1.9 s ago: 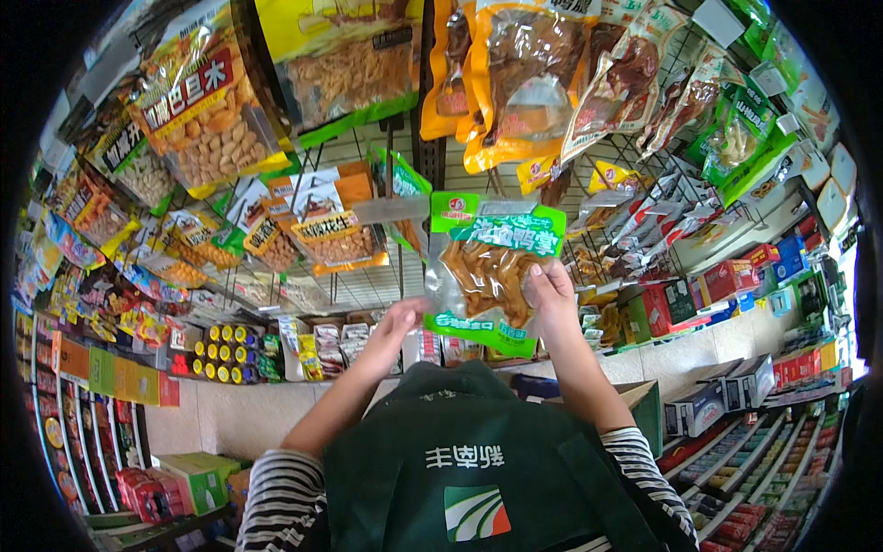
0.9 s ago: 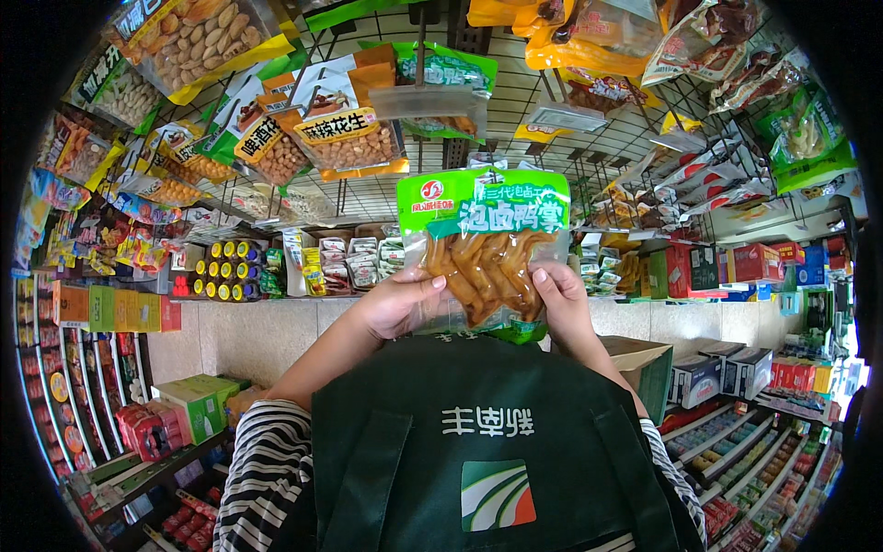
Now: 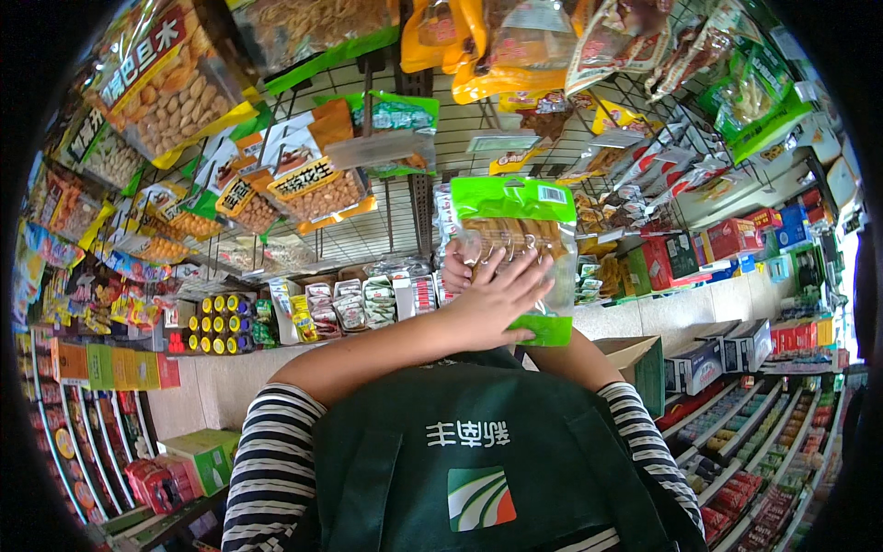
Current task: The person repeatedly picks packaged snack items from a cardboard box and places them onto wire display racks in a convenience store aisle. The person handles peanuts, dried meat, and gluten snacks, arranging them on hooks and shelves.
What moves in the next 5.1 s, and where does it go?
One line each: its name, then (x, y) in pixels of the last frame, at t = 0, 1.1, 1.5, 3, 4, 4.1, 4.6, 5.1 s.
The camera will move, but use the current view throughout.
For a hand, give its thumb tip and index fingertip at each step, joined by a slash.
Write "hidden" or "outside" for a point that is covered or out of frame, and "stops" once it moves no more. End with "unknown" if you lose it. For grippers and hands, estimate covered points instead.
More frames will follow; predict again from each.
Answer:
green duck feet snack pack: (513, 258) (539, 275) (524, 256) (497, 207) (475, 144) (476, 136) (456, 125) (456, 133)
yellow duck feet snack pack: (531, 127) (531, 127) (531, 127) (531, 127) (531, 127) (531, 127) (512, 128) (543, 163)
left hand: (532, 337)/(550, 280) (537, 362)/(564, 321) (506, 278)/(509, 254) (424, 125)/(465, 117) (491, 245)/(506, 204) (504, 233)/(522, 191) (475, 196)/(475, 148) (476, 213)/(469, 166)
right hand: (491, 234)/(447, 230) (539, 266)/(516, 260) (543, 262)/(530, 261) (533, 209)/(527, 200) (531, 144)/(538, 139) (536, 134)/(545, 133) (535, 135)/(538, 136) (570, 166)/(570, 177)

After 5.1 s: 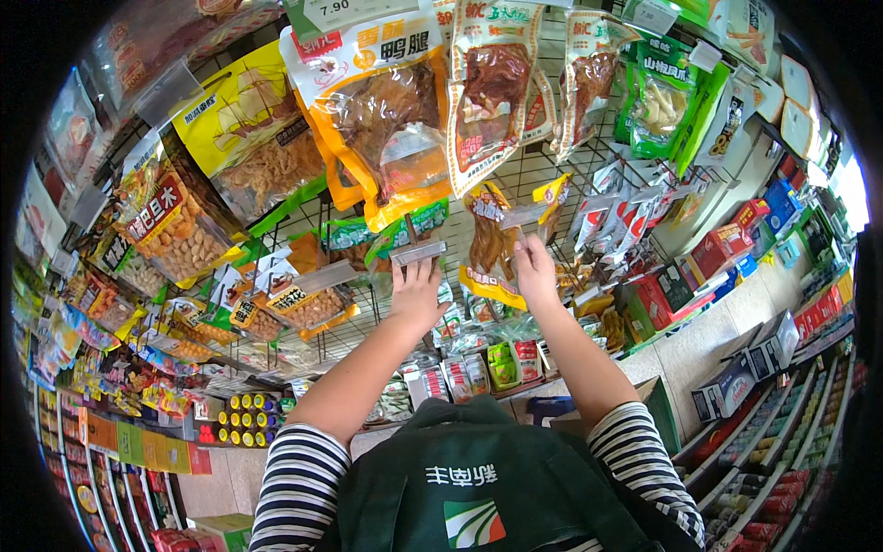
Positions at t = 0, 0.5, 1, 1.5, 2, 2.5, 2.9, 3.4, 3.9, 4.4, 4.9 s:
yellow duck feet snack pack: (494, 248) (512, 317) (494, 407) (450, 475) (443, 461) (477, 444) (546, 455) (577, 448) (562, 381) (530, 341) (531, 319)
left hand: (447, 304)/(436, 264) (476, 327)/(487, 323) (466, 422)/(476, 395) (416, 490)/(429, 459) (409, 473)/(423, 443) (445, 472)/(449, 436) (538, 534)/(565, 492) (553, 515)/(590, 495) (560, 420)/(557, 389) (506, 346)/(504, 328) (529, 270)/(493, 216)
right hand: (517, 245)/(521, 255) (558, 307)/(559, 309) (554, 380)/(536, 381) (512, 457)/(492, 445) (482, 477)/(482, 454) (533, 423)/(523, 414) (507, 441)/(484, 457) (534, 450)/(510, 475) (577, 354)/(565, 354) (576, 315)/(566, 319) (567, 285)/(557, 285)

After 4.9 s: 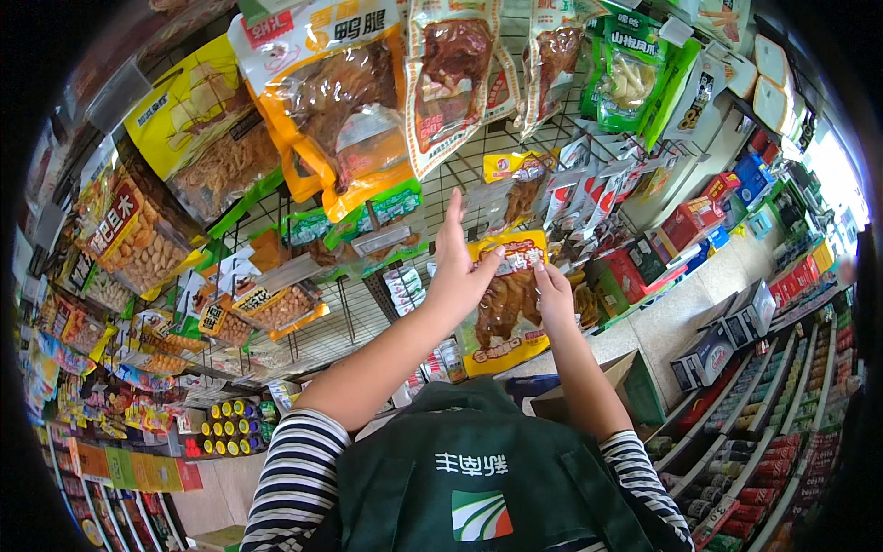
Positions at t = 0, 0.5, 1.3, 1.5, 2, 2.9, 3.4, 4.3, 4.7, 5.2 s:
yellow duck feet snack pack: (504, 301) (492, 270) (474, 252) (469, 257) (446, 217) (444, 192) (444, 211) (448, 194) stops
yellow duck feet snack pack: (517, 186) (517, 186) (517, 186) (517, 186) (517, 186) (513, 175) (532, 209) (521, 308) (515, 311) (565, 311)
left hand: (498, 251)/(458, 198) (474, 227)/(442, 184) (456, 209)/(462, 178) (458, 219)/(463, 189) (480, 264)/(490, 239) (464, 246)/(449, 232) (484, 288)/(471, 248) (488, 304)/(496, 294) (488, 304)/(497, 291) (562, 386)/(592, 338)
right hand: (538, 265)/(528, 265) (515, 227)/(505, 236) (509, 215)/(497, 223) (500, 217)/(489, 224) (485, 207)/(478, 222) (529, 180)/(533, 179) (555, 216)/(555, 212) (559, 307)/(553, 299) (555, 304)/(548, 299) (565, 295)/(544, 288)

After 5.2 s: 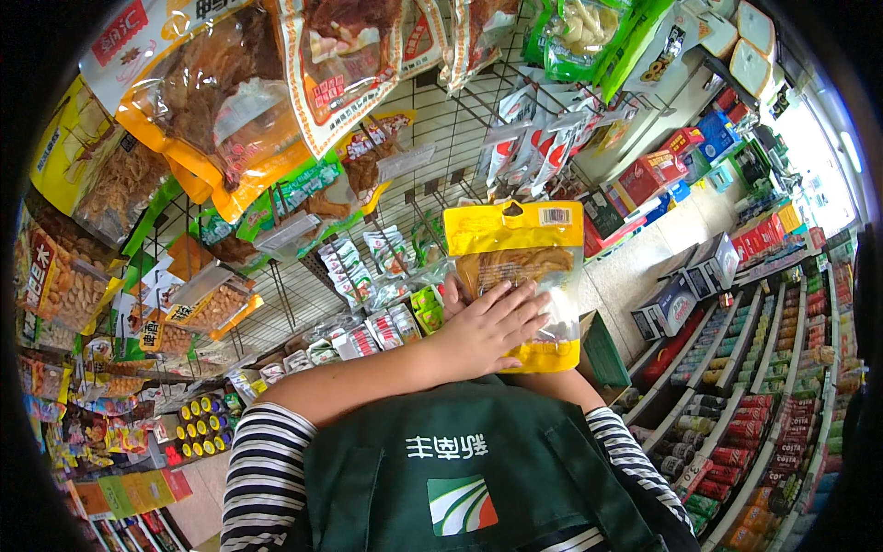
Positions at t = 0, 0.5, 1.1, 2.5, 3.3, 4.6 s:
yellow duck feet snack pack: (516, 284) (532, 296) (540, 301) (514, 228) (503, 197) (457, 149)
open cardboard box: (600, 362) (600, 362) (600, 362) (600, 362) (600, 362) (570, 372)
left hand: (517, 366)/(548, 316) (521, 366)/(554, 348) (522, 362)/(565, 353) (501, 165)/(460, 131) (484, 132)/(499, 118) (373, 342)/(387, 337)
right hand: (515, 263)/(492, 254) (518, 279)/(497, 272) (528, 277)/(507, 271) (539, 227)/(541, 209) (526, 191)/(525, 170) (515, 394)/(546, 369)

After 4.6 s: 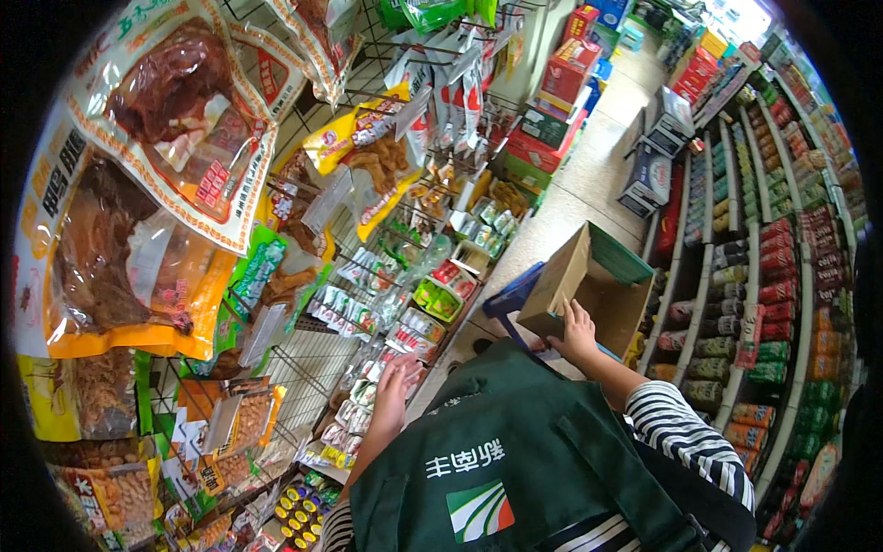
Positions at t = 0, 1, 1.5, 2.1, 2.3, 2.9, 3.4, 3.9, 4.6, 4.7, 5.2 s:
open cardboard box: (590, 293) (622, 214) (621, 197) stops
white and red gluten snack pack: (417, 97) (417, 97) (417, 97) (408, 104) (420, 100) (483, 114) (530, 152) (533, 176) (566, 130) (570, 125) (597, 117)
left hand: (400, 368)/(409, 356) (438, 282)/(443, 273) (424, 140)/(390, 142) (412, 137)/(385, 142) (422, 123)/(405, 129) (436, 142)/(430, 154) (480, 178)/(482, 174) (517, 207)/(511, 197) (536, 138)/(565, 133) (541, 133)/(570, 130) (562, 133)/(584, 147)
right hand: (552, 337)/(567, 300) (612, 234)/(608, 226) (614, 220)/(610, 216) (613, 221)/(612, 211) (613, 218)/(612, 208) (612, 188)/(609, 175) (558, 187)/(540, 181) (564, 212)/(552, 209) (588, 222)/(564, 210) (592, 218)/(568, 207) (615, 193)/(597, 164)

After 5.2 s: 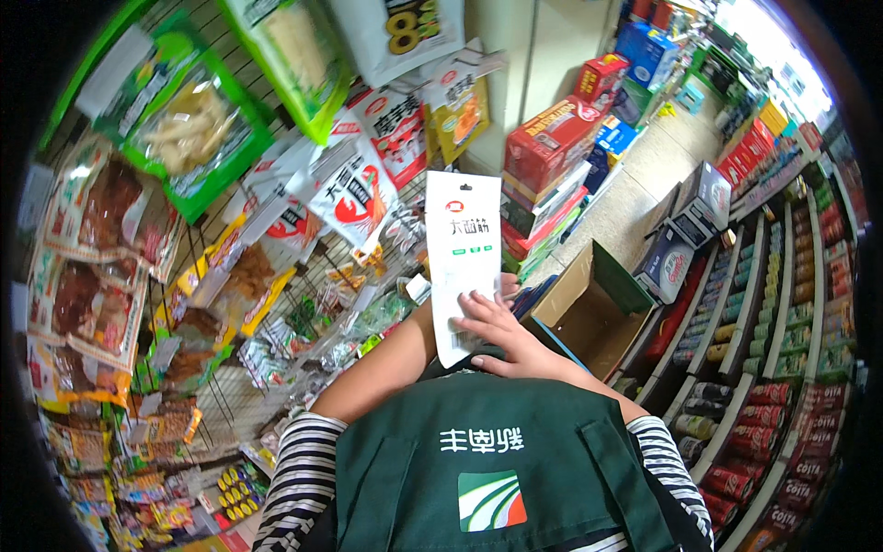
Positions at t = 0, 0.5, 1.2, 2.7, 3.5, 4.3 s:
open cardboard box: (590, 312) (590, 312) (590, 312) (577, 313) (521, 331) (521, 331)
white and red gluten snack pack: (465, 265) (587, 287) (591, 314) hidden hidden hidden
white and red gluten snack pack: (283, 214) (283, 214) (283, 214) (284, 217) (347, 298) (395, 291)
left hand: (468, 253)/(506, 269) (519, 295)/(513, 263) (377, 307)/(380, 301) (297, 231)/(290, 229) (339, 314)/(343, 296) (388, 335)/(410, 307)
right hand: (482, 360)/(462, 322) (596, 330)/(597, 315) (580, 330)/(581, 331) (595, 286)/(589, 282) (447, 312)/(434, 295) (462, 311)/(451, 300)

